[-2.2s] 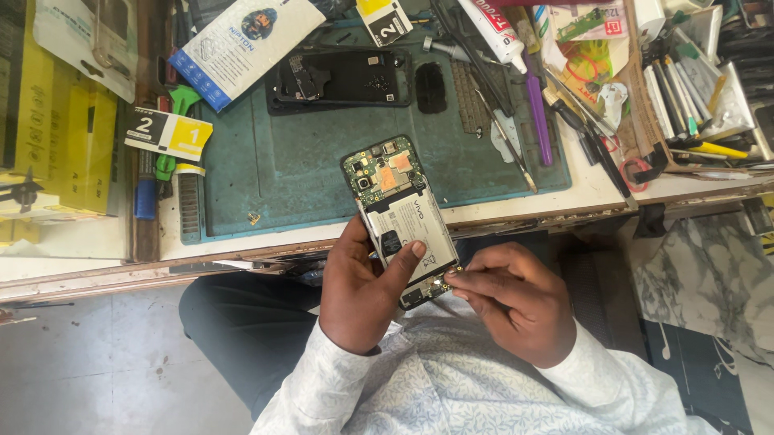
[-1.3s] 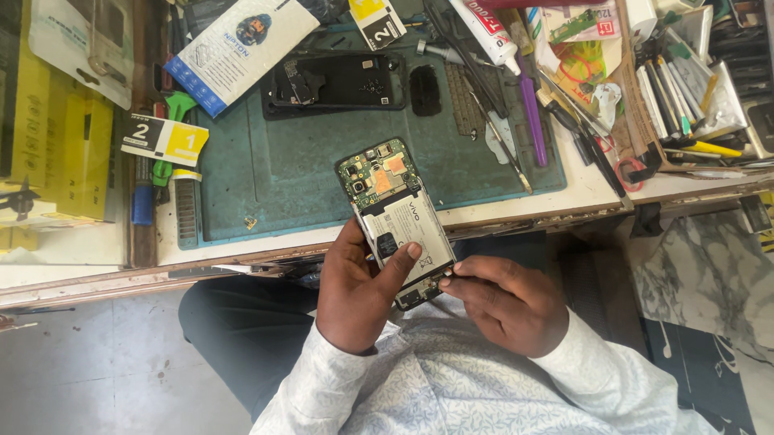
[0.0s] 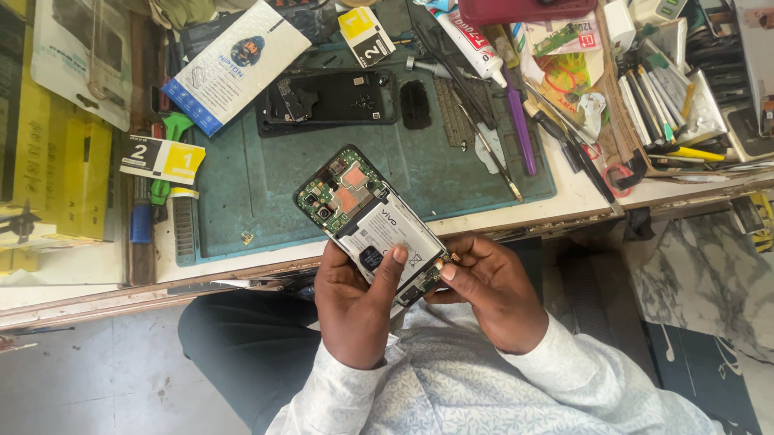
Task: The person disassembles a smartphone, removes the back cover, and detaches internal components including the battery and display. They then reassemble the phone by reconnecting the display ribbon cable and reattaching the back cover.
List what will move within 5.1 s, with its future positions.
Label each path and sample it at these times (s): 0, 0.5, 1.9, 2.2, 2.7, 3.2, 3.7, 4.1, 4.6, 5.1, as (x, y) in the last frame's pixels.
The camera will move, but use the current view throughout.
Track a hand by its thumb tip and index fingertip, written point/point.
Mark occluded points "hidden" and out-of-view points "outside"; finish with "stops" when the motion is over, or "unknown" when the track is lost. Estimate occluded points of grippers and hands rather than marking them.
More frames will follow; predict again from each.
opened Vivo smartphone with exposed battery and loose display: (374, 232) (374, 269) (409, 341) (410, 343) (413, 342) (412, 347) (410, 344) (409, 338) (410, 338) (416, 340)
left hand: (402, 252)/(384, 225) (360, 330)/(372, 273) (422, 331)/(413, 309) (422, 332)/(414, 306) (422, 326)/(413, 306) (419, 321)/(413, 303) (428, 320)/(409, 301) (427, 326)/(410, 296) (425, 327)/(414, 302) (432, 332)/(415, 309)
right hand: (446, 267)/(436, 256) (467, 274)/(457, 257) (441, 312)/(441, 296) (439, 311)/(433, 286) (440, 303)/(431, 290) (448, 301)/(429, 284) (447, 307)/(427, 281) (444, 320)/(423, 283) (445, 319)/(426, 288) (445, 313)/(429, 274)

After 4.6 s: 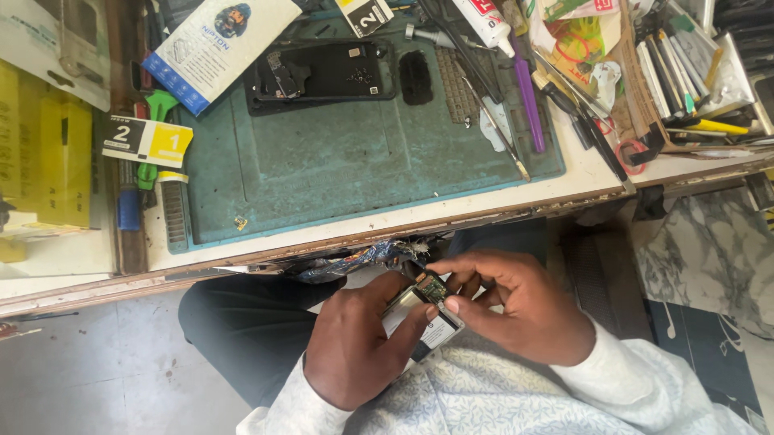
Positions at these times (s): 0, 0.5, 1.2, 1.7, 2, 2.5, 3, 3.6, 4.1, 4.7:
opened Vivo smartphone with exposed battery and loose display: (415, 324) (421, 326) (424, 329) (427, 329) (430, 330) (427, 337) (428, 335) (428, 327) (431, 327) (433, 323)
left hand: (431, 313)/(418, 287) (438, 318)/(419, 293) (439, 315)/(423, 298) (444, 319)/(427, 296) (447, 319)/(429, 293) (439, 319)/(429, 298) (436, 316)/(423, 306) (433, 309)/(425, 293) stops
right hand: (451, 304)/(431, 272) (451, 298)/(434, 257) (453, 292)/(437, 282) (448, 297)/(446, 291) (451, 300)/(447, 292) (455, 299)/(441, 286) stops

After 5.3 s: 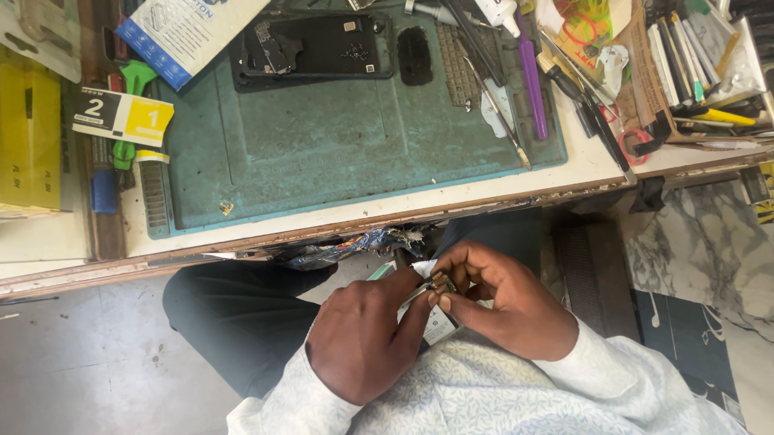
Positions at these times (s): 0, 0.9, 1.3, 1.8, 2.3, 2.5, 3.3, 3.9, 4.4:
opened Vivo smartphone with exposed battery and loose display: (428, 315) (430, 317) (428, 319) (429, 317) (443, 292) (455, 293) (455, 309) (456, 301) (466, 300)
left hand: (429, 299)/(423, 289) (432, 304)/(420, 298) (434, 308)/(420, 303) (432, 305)/(422, 298) (433, 248)/(431, 251) (423, 237)/(450, 251) (419, 239)/(441, 256) (425, 230)/(425, 254) (433, 234)/(442, 249)
right hand: (441, 306)/(435, 280) (452, 308)/(442, 286) (448, 312)/(442, 293) (447, 309)/(442, 292) (455, 262)/(448, 234) (471, 252)/(461, 227) (465, 271)/(453, 247) (463, 267)/(457, 237) (469, 270)/(464, 232)

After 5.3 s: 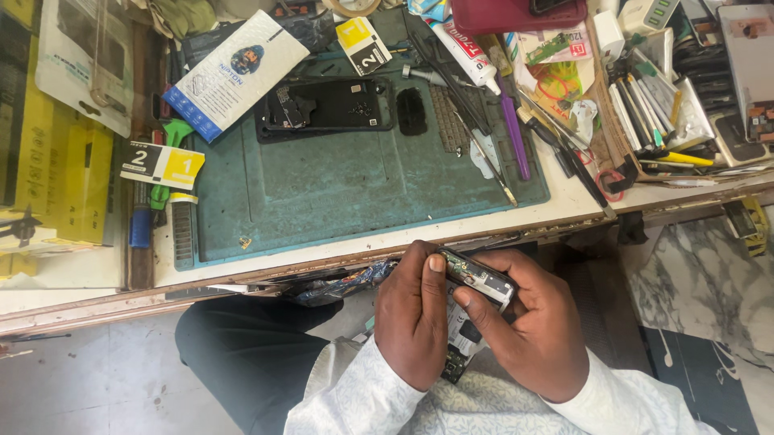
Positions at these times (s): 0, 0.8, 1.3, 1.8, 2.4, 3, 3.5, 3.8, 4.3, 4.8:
opened Vivo smartphone with exposed battery and loose display: (462, 317) (487, 324) (493, 333) (477, 350) (465, 392) (467, 395) (468, 396) (469, 398) stops
left hand: (435, 257)/(440, 276) (478, 294)/(479, 283) (495, 305)/(497, 288) (506, 324)/(505, 311) (509, 371)/(509, 376) (509, 376)/(503, 378) (511, 382)/(506, 382) (511, 384)/(503, 385) (510, 388)/(504, 388) (508, 394)/(511, 389)
right hand: (464, 298)/(462, 262) (522, 288)/(517, 249) (530, 278)/(520, 265) (545, 301)/(538, 296) (540, 361)/(533, 357) (540, 369)/(530, 366) (537, 376)/(528, 374) (539, 378)/(532, 376) (539, 383)/(529, 380) (549, 395)/(524, 383)

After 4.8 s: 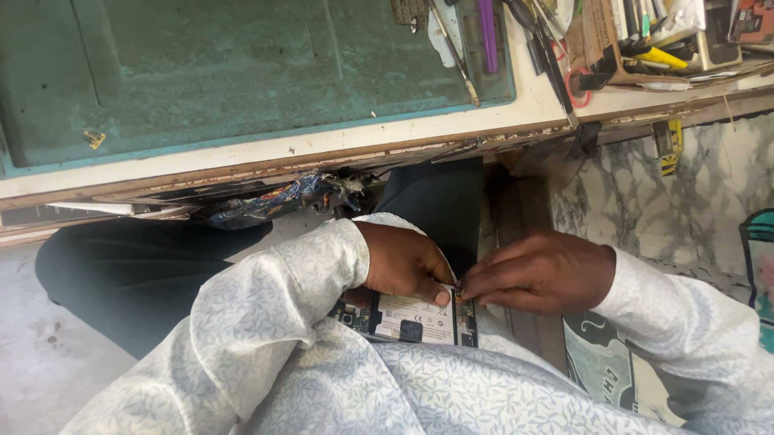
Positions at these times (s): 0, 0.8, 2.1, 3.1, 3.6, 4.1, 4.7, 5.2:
opened Vivo smartphone with exposed battery and loose display: (403, 317) (404, 311) (414, 251) (411, 299) (402, 292) (418, 300) (440, 310) (432, 317)
left hand: (448, 306)/(449, 298) (452, 295)/(453, 293) (313, 262)/(328, 166) (423, 302)/(438, 185) (411, 292)/(430, 196) (453, 333)/(427, 208) (462, 403)/(425, 228) (459, 416)/(408, 232)
right hand: (490, 304)/(466, 293) (486, 294)/(479, 280) (485, 283)/(507, 249) (445, 194)/(434, 161) (444, 186)/(436, 174) (452, 199)/(458, 194) (468, 255)/(478, 249) (467, 271)/(472, 265)

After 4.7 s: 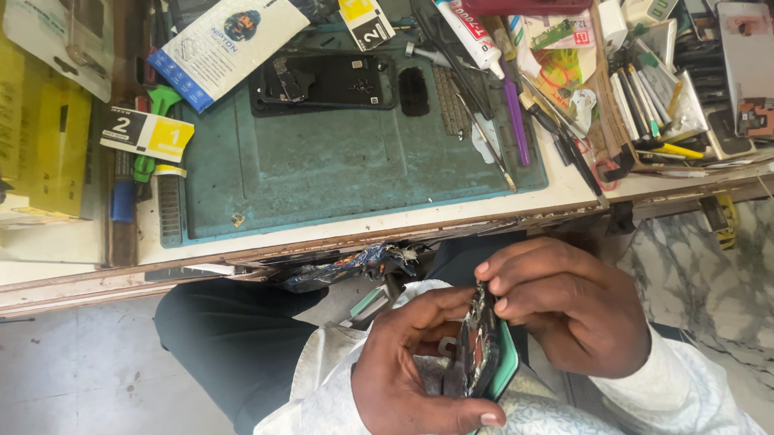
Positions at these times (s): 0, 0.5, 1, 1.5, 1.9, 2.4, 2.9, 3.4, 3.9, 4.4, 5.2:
opened Vivo smartphone with exposed battery and loose display: (481, 350) (475, 355) (440, 297) (445, 258) (448, 257) (447, 256) (472, 240) (465, 270) (428, 272) (414, 291) (420, 300)
left hand: (500, 422)/(468, 288) (497, 428)/(455, 291) (466, 308)/(433, 234) (463, 247)/(426, 204) (464, 247)/(428, 204) (467, 248)/(425, 200) (499, 234)/(427, 195) (358, 214)/(479, 189) (362, 214)/(451, 207) (375, 234)/(431, 231) (410, 249)/(443, 244)
right hand: (502, 310)/(507, 302) (502, 321)/(503, 312) (498, 303)/(485, 261) (473, 319)/(459, 263) (475, 318)/(461, 255) (473, 316)/(458, 257) (506, 286)/(466, 245) (547, 311)/(440, 286) (507, 295)/(434, 297) (489, 338)/(463, 320) (477, 347)/(468, 332)

